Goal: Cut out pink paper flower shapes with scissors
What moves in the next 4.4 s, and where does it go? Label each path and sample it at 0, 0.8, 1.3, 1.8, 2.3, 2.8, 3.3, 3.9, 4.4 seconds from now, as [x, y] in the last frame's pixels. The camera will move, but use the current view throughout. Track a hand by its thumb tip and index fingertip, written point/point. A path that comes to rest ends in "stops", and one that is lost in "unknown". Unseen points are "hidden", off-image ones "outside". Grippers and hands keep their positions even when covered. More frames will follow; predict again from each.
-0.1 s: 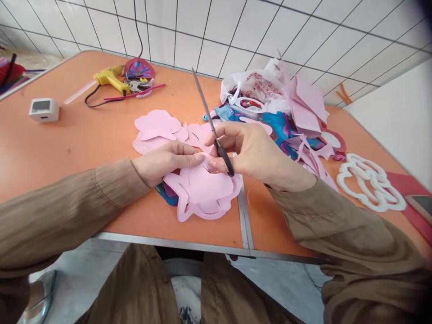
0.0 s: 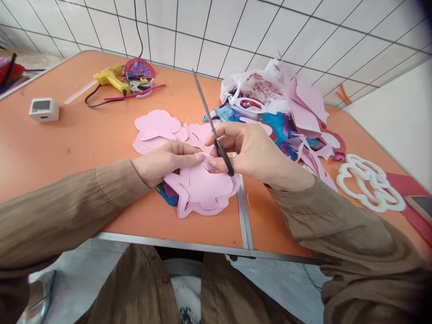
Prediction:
black-handled scissors: [215, 136] [217, 129] [252, 173] [243, 189] [242, 189] [242, 189] [236, 193] [238, 200] [239, 194]
pink paper flower cutout: [204, 185] [202, 187] [203, 180] stops
left hand: [208, 161]/[205, 170] [205, 157]/[195, 170] [203, 154]/[189, 165] [203, 151]/[184, 162] [201, 147]/[183, 160] [201, 147]/[183, 161] [199, 149]/[183, 162] [198, 150]/[181, 162] [202, 150]/[182, 162]
right hand: [204, 167]/[204, 149] [204, 158]/[208, 140] [269, 188]/[245, 191] [254, 199]/[235, 202] [255, 201]/[236, 207] [251, 200]/[232, 205] [230, 214]/[226, 207] [233, 224]/[228, 213] [237, 206]/[231, 210]

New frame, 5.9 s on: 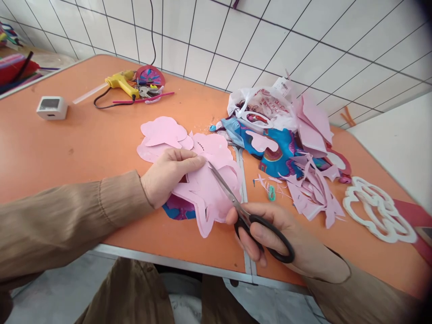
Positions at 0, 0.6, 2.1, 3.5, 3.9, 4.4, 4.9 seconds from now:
black-handled scissors: [241, 211] [240, 210] [246, 209] [247, 215] [292, 164] [226, 163] [228, 163]
pink paper flower cutout: [211, 191] [210, 191] [202, 194] [203, 200] [207, 206] [207, 216] [209, 212]
left hand: [208, 160]/[195, 175] [207, 159]/[196, 174] [215, 164]/[191, 177] [214, 171]/[202, 181] [215, 176]/[200, 189] [218, 192]/[198, 194] [213, 186]/[203, 191]
right hand: [240, 224]/[226, 227] [242, 224]/[229, 229] [258, 230]/[236, 226] [246, 237]/[237, 230] [265, 187]/[273, 173] [215, 193]/[214, 175] [217, 190]/[216, 173]

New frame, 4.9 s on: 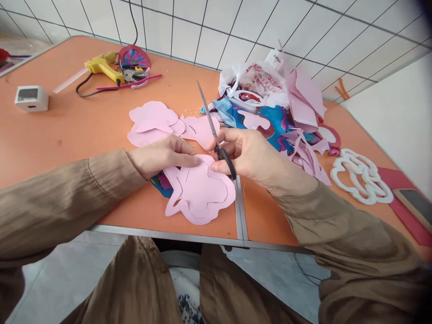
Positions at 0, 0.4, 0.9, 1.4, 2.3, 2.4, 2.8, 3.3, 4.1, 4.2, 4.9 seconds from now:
black-handled scissors: [217, 142] [218, 142] [219, 142] [219, 141] [251, 166] [251, 171] [250, 177] [250, 179] [247, 182] stops
pink paper flower cutout: [202, 190] [202, 189] [201, 187] [201, 188] [197, 176] [197, 175] [199, 172] [200, 176] stops
left hand: [204, 165]/[194, 170] [203, 163]/[192, 169] [204, 162]/[191, 171] [201, 163]/[191, 168] [196, 153]/[189, 160] [194, 152]/[188, 159] [193, 148]/[186, 156] [197, 150]/[190, 160] stops
right hand: [208, 169]/[207, 153] [209, 170]/[209, 152] [210, 169]/[208, 152] [209, 169]/[207, 153] [274, 178]/[244, 186] [273, 179]/[246, 193] [270, 180]/[244, 196] [263, 182]/[241, 198] [257, 191]/[238, 200] stops

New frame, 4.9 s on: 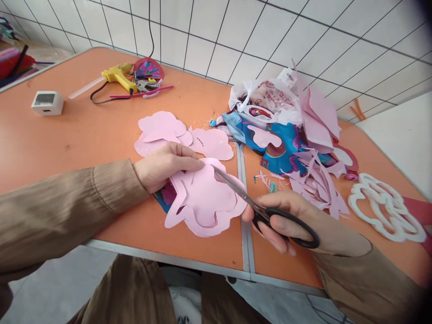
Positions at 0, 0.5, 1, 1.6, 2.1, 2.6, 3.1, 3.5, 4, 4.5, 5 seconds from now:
black-handled scissors: [256, 207] [256, 209] [257, 215] [258, 213] [256, 216] [254, 218] [256, 215] [255, 217] [256, 221] [258, 224] [230, 173]
pink paper flower cutout: [206, 197] [204, 198] [200, 202] [200, 202] [194, 211] [191, 214] [194, 211] [192, 212] [188, 216] [186, 222] [192, 230]
left hand: [204, 166]/[197, 175] [203, 169]/[197, 176] [204, 174]/[191, 180] [205, 175]/[192, 181] [207, 184]/[200, 192] [202, 190]/[200, 194] [204, 185]/[197, 189] [202, 185]/[197, 190] [201, 188]/[198, 194] [200, 195]/[193, 200] [207, 205]/[201, 207]
right hand: [267, 221]/[248, 224] [264, 220]/[244, 226] [274, 236]/[248, 233] [284, 234]/[251, 233] [279, 235]/[252, 238] [272, 237]/[250, 240] [275, 233]/[252, 237] [269, 235]/[251, 239] [271, 238]/[250, 240] [281, 265]/[262, 246] [215, 203]/[218, 182]

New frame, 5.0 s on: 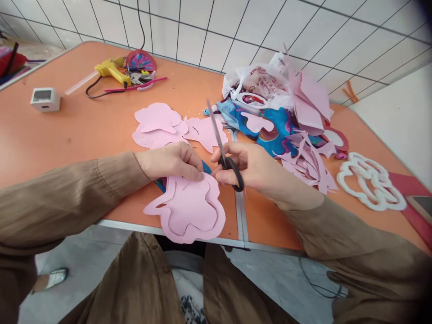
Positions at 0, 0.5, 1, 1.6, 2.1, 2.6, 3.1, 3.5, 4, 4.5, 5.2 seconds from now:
black-handled scissors: [223, 154] [213, 157] [223, 152] [227, 151] [226, 151] [225, 152] [224, 152] [224, 152] [223, 153] [222, 156] [219, 158]
pink paper flower cutout: [190, 206] [190, 206] [194, 198] [198, 195] [198, 196] [197, 197] [196, 197] [197, 198] [198, 204] [199, 206] [197, 212]
left hand: [204, 184]/[198, 186] [206, 182]/[199, 187] [205, 166]/[193, 174] [205, 176]/[204, 171] [203, 174]/[201, 174] [208, 172]/[204, 179] [207, 170]/[197, 180] [208, 173]/[199, 178] [209, 174]/[194, 181] [213, 179]/[199, 185] [210, 178]/[201, 188]
right hand: [211, 181]/[213, 164] [206, 184]/[203, 165] [213, 177]/[213, 159] [214, 174]/[215, 157] [213, 178]/[214, 157] [215, 180]/[214, 160] [214, 178]/[213, 161] [213, 177]/[213, 161] [214, 176]/[212, 163] [212, 184]/[211, 164] [213, 185]/[210, 168]

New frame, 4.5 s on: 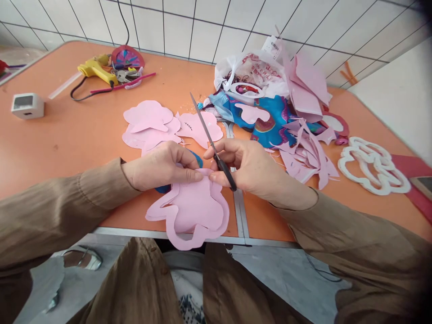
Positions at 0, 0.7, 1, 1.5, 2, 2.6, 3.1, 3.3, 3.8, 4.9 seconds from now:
black-handled scissors: [215, 152] [212, 155] [217, 147] [234, 121] [225, 132] [220, 140] [263, 169] [264, 177] [257, 181] [250, 180]
pink paper flower cutout: [194, 206] [193, 212] [193, 206] [201, 182] [193, 191] [191, 200] [184, 192] stops
left hand: [207, 177]/[194, 184] [204, 176]/[196, 187] [207, 172]/[196, 183] [218, 151]/[199, 163] [212, 159]/[201, 167] [208, 165]/[199, 168] [200, 160]/[190, 169] [200, 161]/[188, 166] [202, 159]/[188, 166] [202, 157]/[190, 165]
right hand: [206, 182]/[204, 162] [208, 183]/[203, 166] [209, 178]/[205, 159] [221, 160]/[217, 136] [213, 163]/[207, 141] [209, 166]/[204, 147] [304, 182]/[250, 187] [296, 187]/[254, 198] [280, 190]/[250, 202] [264, 190]/[245, 200]

